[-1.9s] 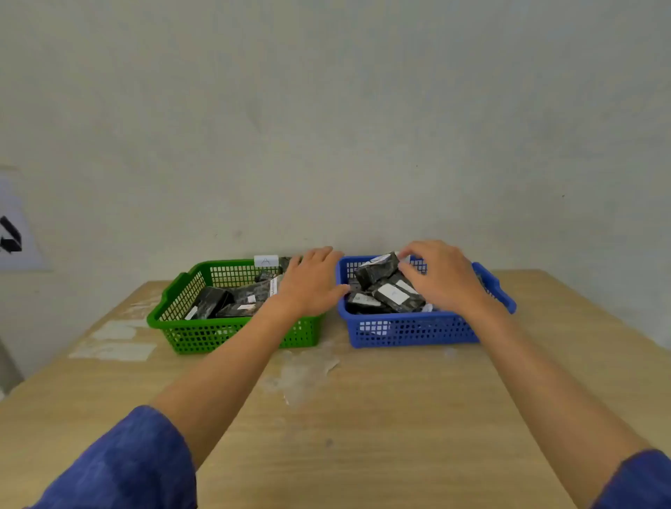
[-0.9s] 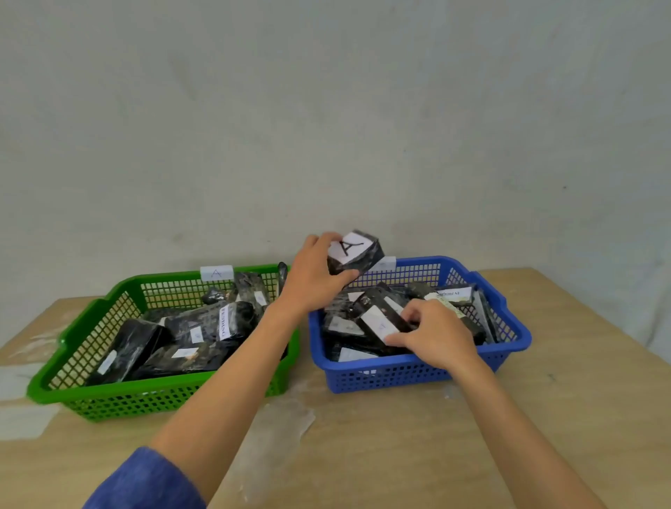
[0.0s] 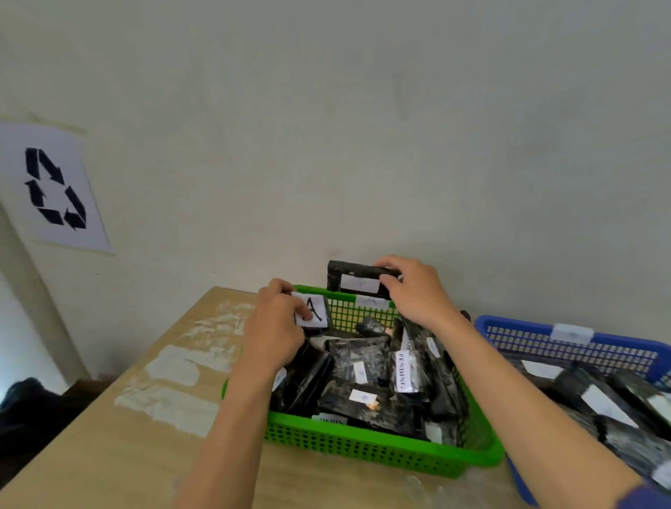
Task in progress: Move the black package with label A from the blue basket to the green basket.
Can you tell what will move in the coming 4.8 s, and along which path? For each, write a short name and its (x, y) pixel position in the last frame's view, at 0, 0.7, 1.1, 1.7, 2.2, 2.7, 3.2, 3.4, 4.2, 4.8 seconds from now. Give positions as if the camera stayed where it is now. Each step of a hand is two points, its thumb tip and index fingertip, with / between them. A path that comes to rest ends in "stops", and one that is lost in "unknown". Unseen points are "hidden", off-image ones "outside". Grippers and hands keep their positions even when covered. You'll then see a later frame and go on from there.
black box package with large A label: (311, 311) (313, 315) (292, 313) stops
flat black package with white label: (362, 280) (345, 295) stops
long black package with small B label: (435, 359) (435, 359) (442, 349) (585, 328) outside outside (603, 387) stops
flat black package with B label: hidden (455, 341) (455, 341) (444, 322) (517, 308) (526, 333) (520, 328) (541, 347) (550, 359) (550, 359)
flat black package with A label: hidden hidden hidden (603, 401) (603, 401) (603, 401) (603, 401) (608, 402) outside (635, 356)
shiny wrapped black package with small A label: hidden hidden hidden (640, 464) (640, 464) (640, 464) (640, 464) (640, 464) (649, 464) (395, 286)
left hand: (294, 326)/(308, 319) (317, 326)/(318, 309) (387, 316)/(396, 304) (454, 333)/(449, 313) (506, 297)/(503, 292) (522, 320)/(519, 303) (512, 313)/(504, 292) (520, 346)/(526, 324) (645, 490)/(652, 432) (414, 296)/(397, 268)
right hand: (381, 273)/(369, 266) (397, 286)/(392, 278) (424, 315)/(418, 294) (626, 338)/(628, 328) outside (660, 336)/outside (586, 359)/(585, 360) (599, 392)/(597, 373) outside (645, 347)/(662, 317)

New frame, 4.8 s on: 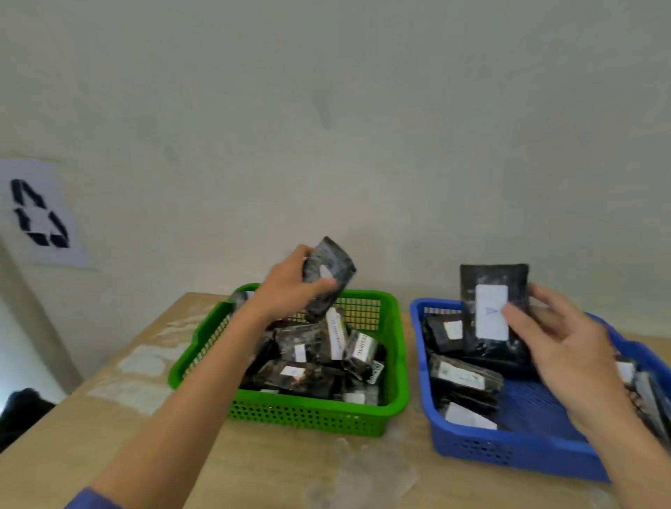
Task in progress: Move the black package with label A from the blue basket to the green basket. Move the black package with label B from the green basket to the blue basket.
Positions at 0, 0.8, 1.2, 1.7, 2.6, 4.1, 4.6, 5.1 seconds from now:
flat black package with A label: (494, 312) (325, 296) hidden hidden hidden (352, 314) stops
shiny wrapped black package with small A label: (327, 275) (299, 295) (292, 298) (283, 302) stops
black package labelled B and IN PROGRESS: (334, 334) (334, 334) (331, 283) (321, 285) (375, 302) (538, 389) stops
small black package labelled B and PENDING: (362, 352) (362, 352) (362, 352) (365, 356) (494, 296) (550, 416) stops
long narrow black package with small A label: (590, 385) (590, 385) (590, 385) (590, 385) hidden (607, 363) (670, 323) (670, 299)
small black package labelled A and IN PROGRESS: (602, 366) (602, 366) (602, 366) (602, 366) hidden hidden (606, 368) (554, 295)
left hand: (336, 280)/(322, 258) (304, 292)/(296, 282) (303, 275)/(303, 271) (319, 310)/(319, 292) (362, 320)/(367, 295) (531, 342)/(541, 339) (574, 379)/(594, 357) (539, 307)/(550, 292)
right hand: (507, 305)/(517, 278) (313, 298)/(334, 297) (334, 283)/(334, 277) (355, 374)/(350, 330) (519, 296)/(495, 277) (623, 360)/(631, 379) outside outside

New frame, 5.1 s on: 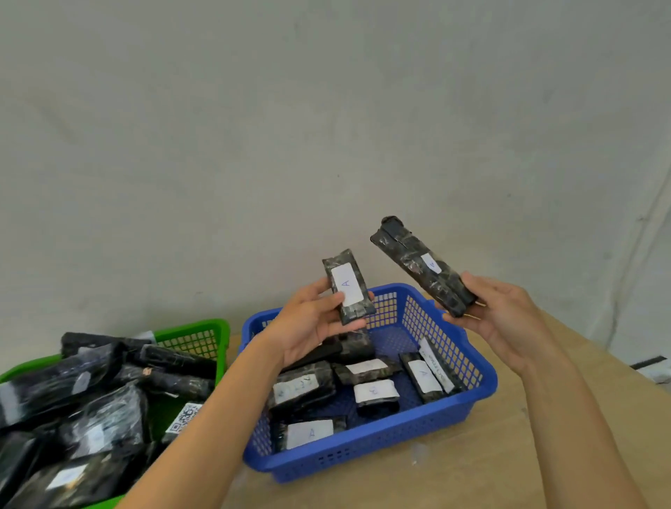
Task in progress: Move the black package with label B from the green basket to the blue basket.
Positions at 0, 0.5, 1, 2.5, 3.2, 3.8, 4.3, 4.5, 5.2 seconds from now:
long narrow black package with small A label: (424, 265) (189, 333) (55, 324) (38, 394) (38, 394) (79, 389) (77, 309) (128, 345) (153, 345)
small black package labelled A and IN PROGRESS: (347, 284) (41, 353) outside hidden hidden hidden hidden hidden hidden
square shiny black package with small B label: (105, 423) (105, 423) (105, 423) (105, 423) (95, 418) (58, 429) (57, 431) (63, 429) (62, 427)
long black package with B label and reddish mark: (163, 381) (163, 381) (163, 381) (163, 381) (163, 381) (163, 381) (163, 381) (163, 381) (145, 374)
left hand: (344, 297)/(353, 279) (73, 371)/(82, 337) outside (101, 424)/(111, 387) (72, 421)/(82, 391) (34, 434)/(44, 405) (37, 430)/(44, 399) (35, 431)/(47, 399) (32, 429)/(41, 401)
right hand: (461, 277)/(446, 286) (271, 351)/(269, 334) (142, 323)/(138, 305) (196, 380)/(185, 365) (154, 375)/(153, 370) (116, 418)/(133, 376) (118, 331)/(113, 304) (158, 353)/(152, 336) (163, 377)/(169, 355)

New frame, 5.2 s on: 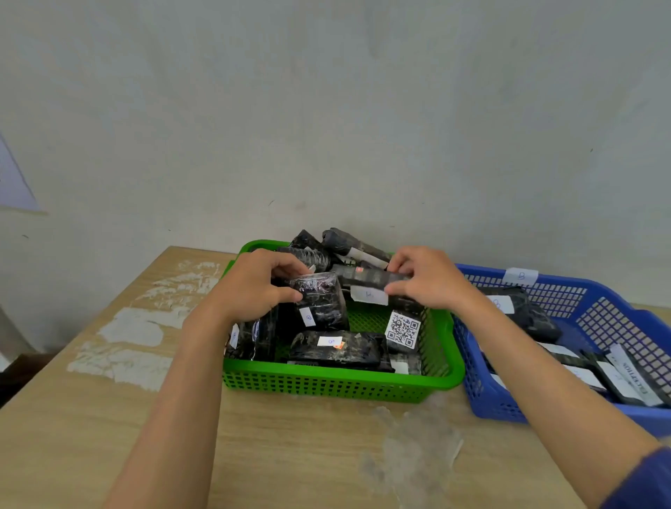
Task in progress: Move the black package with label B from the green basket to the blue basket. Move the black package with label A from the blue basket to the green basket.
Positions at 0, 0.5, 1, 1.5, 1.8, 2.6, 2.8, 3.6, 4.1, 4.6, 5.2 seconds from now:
square shiny black package with small B label: (318, 302) (353, 267) (517, 248) (580, 266) (581, 274) (556, 281) (575, 303) (565, 318) stops
long black package with B label and reddish mark: (369, 283) (528, 234) (634, 306) (592, 331) (598, 339) (616, 367) stops
thin black package labelled A and EXCEPTION: (635, 374) (635, 374) (635, 374) (635, 374) (635, 374) (665, 368) outside outside outside outside (534, 299)
thin black package with A label: (614, 380) (614, 380) (614, 380) (614, 380) (614, 380) (614, 380) (614, 380) (614, 380) (629, 381) (660, 361) (334, 256)
left hand: (301, 296)/(309, 276) (335, 267)/(326, 245) (504, 245)/(483, 234) (571, 264)/(549, 252) (572, 271)/(551, 259) (549, 273)/(525, 267) (566, 292)/(551, 293) (644, 344)/(618, 340) (637, 358)/(633, 349) (641, 330)/(651, 310) (296, 264)/(304, 241)
right hand: (382, 291)/(388, 274) (553, 245)/(547, 236) (647, 318)/(662, 305) (600, 323)/(603, 323) (633, 362)/(607, 331) outside outside outside outside outside (562, 322)/(571, 305)

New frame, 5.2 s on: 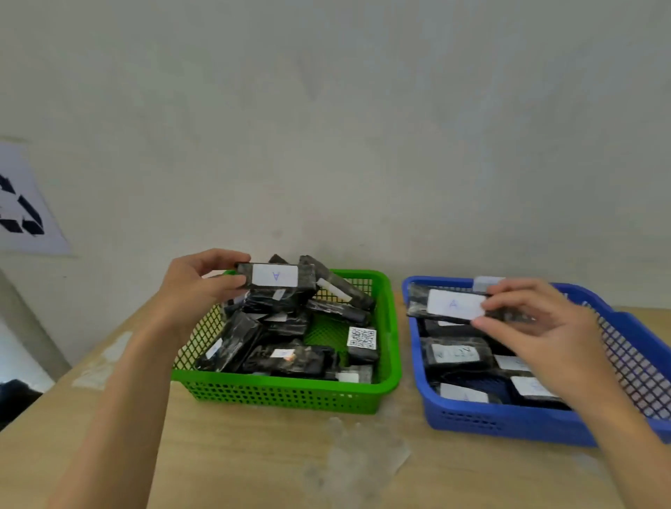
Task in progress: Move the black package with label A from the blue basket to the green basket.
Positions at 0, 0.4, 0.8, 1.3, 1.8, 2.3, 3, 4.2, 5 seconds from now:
thin black package labelled A and EXCEPTION: (453, 304) (314, 316) (321, 328) stops
thin black package with A label: (276, 276) (251, 271) (278, 303) (298, 330) hidden hidden (305, 337) stops
small black box with B label and QR code: (362, 341) (362, 341) (362, 341) (357, 333) (371, 271) (355, 285) (543, 257) (632, 387) (632, 387)
black package with small B label and orange spot: (289, 359) (289, 359) (289, 359) (289, 359) (318, 361) (313, 358) (359, 311) (519, 321) hidden
black package with A label and green handwritten label: (457, 355) (457, 355) (457, 355) (457, 355) (457, 355) (457, 355) (457, 355) (457, 355) (470, 331)
left hand: (242, 285)/(249, 265) (222, 281)/(227, 264) (262, 297)/(267, 289) (284, 314)/(295, 291) (302, 363)/(324, 338) (299, 370)/(315, 338) (358, 294)/(356, 281) (526, 302)/(527, 298) (449, 331)/(457, 303)
right hand: (479, 326)/(485, 308) (317, 321)/(318, 314) (345, 311)/(339, 303) (358, 356)/(353, 322) (390, 265)/(349, 272) (372, 276)/(341, 286) (567, 253)/(508, 249) (565, 330)/(564, 293) (512, 376)/(505, 367)

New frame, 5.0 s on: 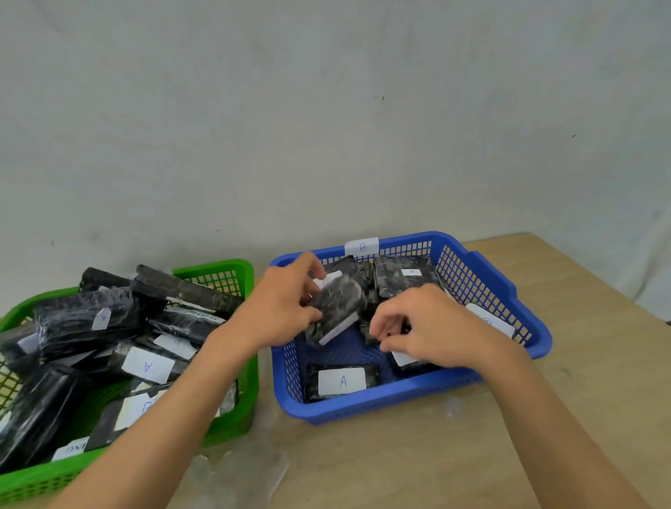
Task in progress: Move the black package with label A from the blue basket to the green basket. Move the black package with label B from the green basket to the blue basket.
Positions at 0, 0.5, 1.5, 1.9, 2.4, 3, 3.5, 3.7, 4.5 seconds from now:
black package with A label and green handwritten label: (335, 310) (284, 262) (120, 296) (156, 336) (169, 309) (156, 345) stops
small flat black package with A label: (342, 381) (342, 378) (177, 323) hidden hidden hidden hidden (216, 364) (216, 364)
black package with torn yellowish B label: (136, 410) (136, 410) (136, 410) (136, 410) (147, 412) (41, 349) (78, 336) (120, 318) (352, 344)
slim black package with B label: (204, 406) (204, 406) (204, 406) (204, 406) (204, 406) (185, 412) (170, 365) (252, 277) (351, 383)
left hand: (317, 314)/(321, 281) (265, 278)/(269, 260) (93, 310)/(94, 298) (120, 323)/(138, 317) (130, 436)/(162, 377) (45, 377)/(49, 327) (82, 365)/(73, 314) (127, 351)/(106, 295) (354, 366)/(348, 319)
right hand: (382, 346)/(372, 340) (363, 385)/(361, 360) (178, 329)/(202, 317) (166, 351)/(152, 312) (166, 338)/(192, 314) (197, 405)/(182, 387) (169, 370)/(157, 354) (263, 277)/(251, 249) (412, 313)/(403, 306)

